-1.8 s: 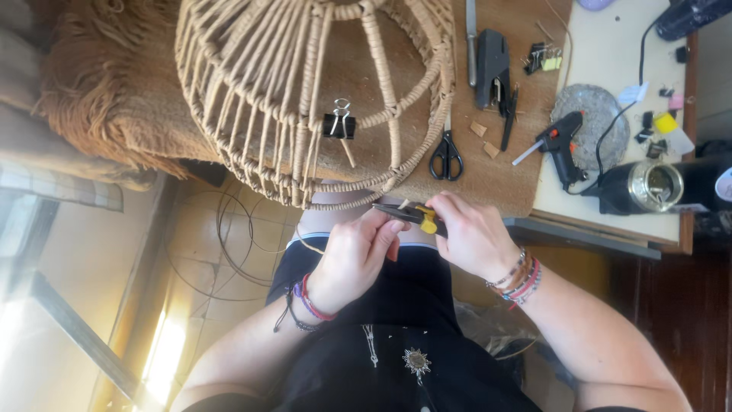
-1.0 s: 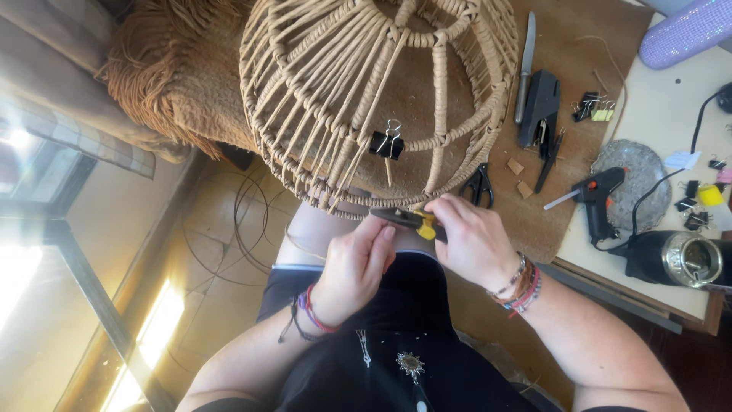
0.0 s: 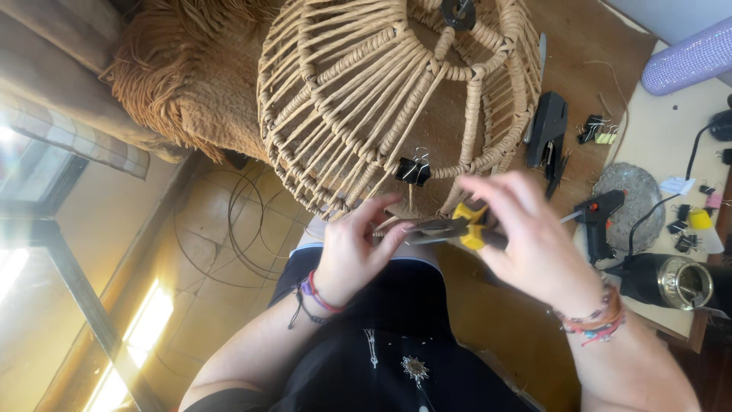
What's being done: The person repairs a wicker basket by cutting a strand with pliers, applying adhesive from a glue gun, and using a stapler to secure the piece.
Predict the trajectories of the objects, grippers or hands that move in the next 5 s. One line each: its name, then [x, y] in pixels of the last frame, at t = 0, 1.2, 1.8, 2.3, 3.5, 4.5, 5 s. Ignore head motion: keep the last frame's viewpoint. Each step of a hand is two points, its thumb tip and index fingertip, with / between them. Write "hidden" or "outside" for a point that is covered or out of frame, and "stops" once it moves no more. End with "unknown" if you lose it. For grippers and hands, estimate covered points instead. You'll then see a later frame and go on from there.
yellow-handled needle-nose pliers: [463, 228] [468, 149] [440, 182] [475, 219] [440, 227] [439, 223] [459, 234]
long thin wicker strand: [383, 229] [312, 243] [309, 240] [296, 224] [295, 223] [307, 232] [316, 230]
left hand: [407, 225]/[398, 198] [400, 215]/[400, 217] [400, 214]/[405, 210] [399, 218]/[402, 215] [403, 224]/[401, 234] [388, 203]/[403, 234] [401, 230]/[408, 223]
right hand: [476, 238]/[461, 181] [448, 154]/[452, 135] [451, 194]/[436, 142] [508, 238]/[484, 208] [472, 235]/[454, 220] [466, 237]/[453, 213] [479, 246]/[470, 220]

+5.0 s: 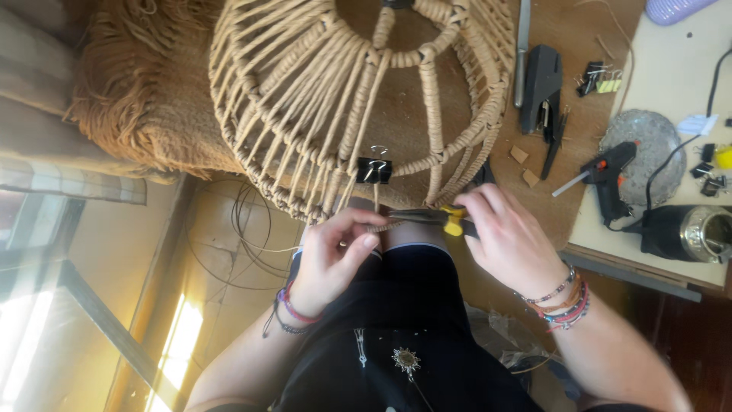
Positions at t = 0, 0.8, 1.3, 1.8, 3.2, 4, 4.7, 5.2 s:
yellow-handled needle-nose pliers: [448, 221] [520, 197] stops
black hot glue gun: [607, 168] [607, 168] [659, 162] [651, 204] [543, 251] [550, 249] [621, 176] [627, 162]
long thin wicker strand: [286, 248] [384, 243] [384, 247] [350, 254] [352, 258] [355, 257] [374, 259] [365, 266]
left hand: [376, 235]/[383, 224] [470, 220]/[480, 226] [473, 223]/[485, 227] [454, 228]/[460, 229] [460, 224]/[467, 230] [464, 225]/[469, 232] [475, 213]/[485, 217] [446, 220]/[456, 221]
right hand: [471, 232]/[458, 205] [586, 200]/[613, 187] [641, 186]/[674, 178] [626, 209]/[681, 203] [538, 262]/[574, 236] [538, 259]/[577, 235] [605, 193]/[637, 174] [588, 197]/[611, 164]

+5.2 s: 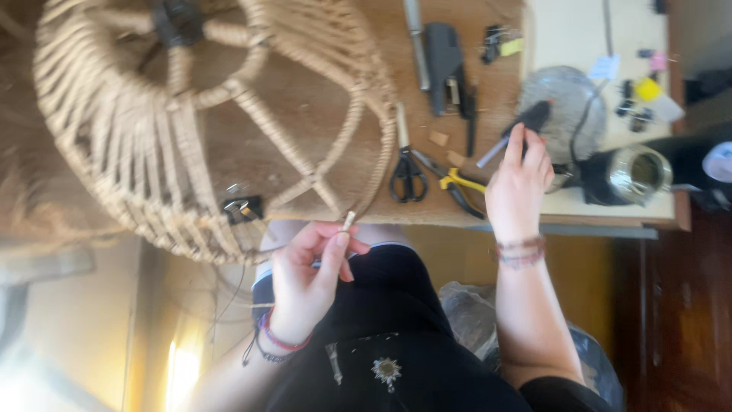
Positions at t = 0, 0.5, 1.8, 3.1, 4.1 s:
long thin wicker strand: [261, 306] [199, 361] [211, 357] [217, 347] [257, 238]
left hand: [342, 234]/[354, 232] [253, 275]/[267, 267] [268, 266]/[258, 241] [275, 249]/[270, 234] [263, 250]/[262, 242]
right hand: [507, 165]/[518, 127] [278, 231]/[259, 227] [260, 227]/[266, 227] [260, 227]/[266, 225] [452, 201]/[468, 179]

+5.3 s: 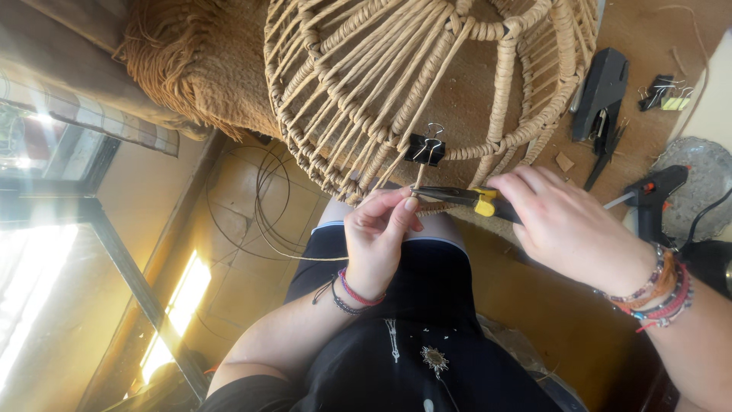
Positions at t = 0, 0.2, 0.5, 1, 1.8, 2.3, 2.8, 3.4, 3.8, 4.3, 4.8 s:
yellow-handled needle-nose pliers: [480, 201] [481, 201] [480, 201] [481, 202] [479, 202] [478, 202] [477, 203] [475, 214] [465, 210] [461, 208] [465, 214]
long thin wicker strand: [325, 259] [323, 260] [300, 259] [279, 249] [366, 252] [372, 246] [297, 262] [301, 259] [304, 254] [298, 252] [303, 256]
left hand: [411, 203]/[414, 194] [411, 203]/[418, 192] [402, 199]/[412, 200] [407, 207]/[405, 209] [390, 218]/[383, 219] [377, 208]/[371, 230] [412, 200]/[416, 201] [412, 197]/[415, 205] [413, 198]/[408, 215] [405, 202]/[412, 198] [413, 203]/[417, 213]
right hand: [522, 219]/[494, 187] [524, 215]/[493, 187] [521, 216]/[490, 185] [511, 217]/[487, 191] [515, 218]/[489, 187] [512, 220]/[487, 187] [510, 219]/[486, 188] [502, 241]/[473, 200] [501, 237]/[476, 192] [492, 223]/[473, 204] [497, 221]/[476, 206]

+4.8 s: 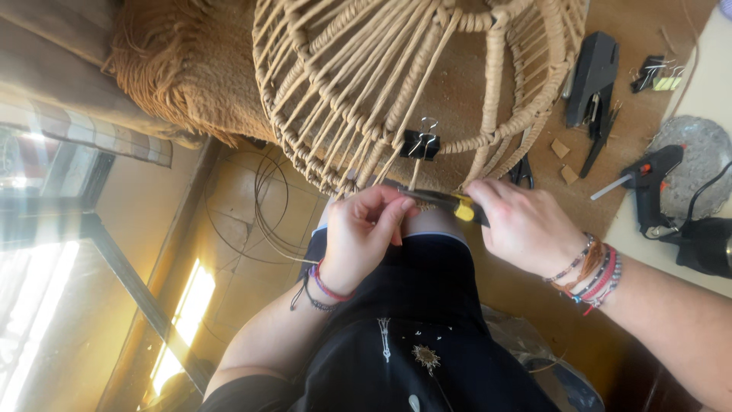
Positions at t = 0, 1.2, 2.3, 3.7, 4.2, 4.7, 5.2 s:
yellow-handled needle-nose pliers: [461, 207] [461, 204] [455, 205] [504, 220] [558, 175] stops
long thin wicker strand: [303, 260] [291, 257] [291, 261] [400, 199] [381, 196] [394, 190] [379, 204]
left hand: [409, 200]/[413, 210] [398, 194]/[399, 180] [412, 200]/[417, 227] [416, 202]/[430, 188] [423, 202]/[435, 190] [413, 194]/[423, 210] [415, 199]/[433, 174]
right hand: [493, 212]/[472, 199] [498, 212]/[473, 192] [489, 212]/[465, 189] [525, 243]/[520, 209] [553, 188]/[585, 184] [419, 183]/[416, 191] [585, 156]/[569, 185]

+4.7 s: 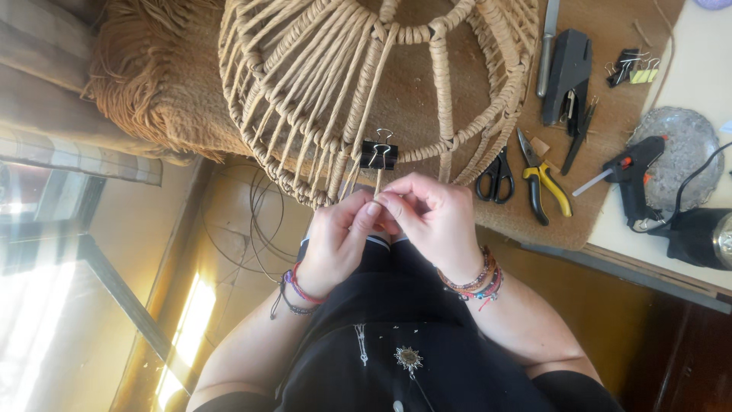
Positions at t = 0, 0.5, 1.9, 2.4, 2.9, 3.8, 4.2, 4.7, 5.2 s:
dark gray plier stapler: [567, 78] [567, 78] [442, 227] [438, 229] [438, 229] [529, 262] [610, 257] [621, 295] [636, 357]
woven wicker basket: [377, 86] [377, 86] [395, 97] [417, 107] [421, 107] [336, 87] stops
long thin wicker strand: [376, 197] [362, 212] [276, 276] [280, 275] [279, 276] [338, 258] [338, 258] hidden hidden
left hand: [377, 204]/[391, 218] [379, 208]/[398, 183] [365, 215]/[379, 231] [362, 206]/[361, 231] [362, 208]/[367, 237] [524, 280]/[482, 285] [593, 263]/[609, 220] [610, 301]/[622, 267] [617, 348]/[643, 346]
right hand: [384, 192]/[381, 201] [554, 156]/[541, 186] [438, 250]/[438, 217] [439, 244]/[437, 211] [435, 246]/[434, 209] [495, 280]/[502, 244] [565, 272]/[577, 285] [626, 333]/[604, 311] [582, 303]/[579, 287]

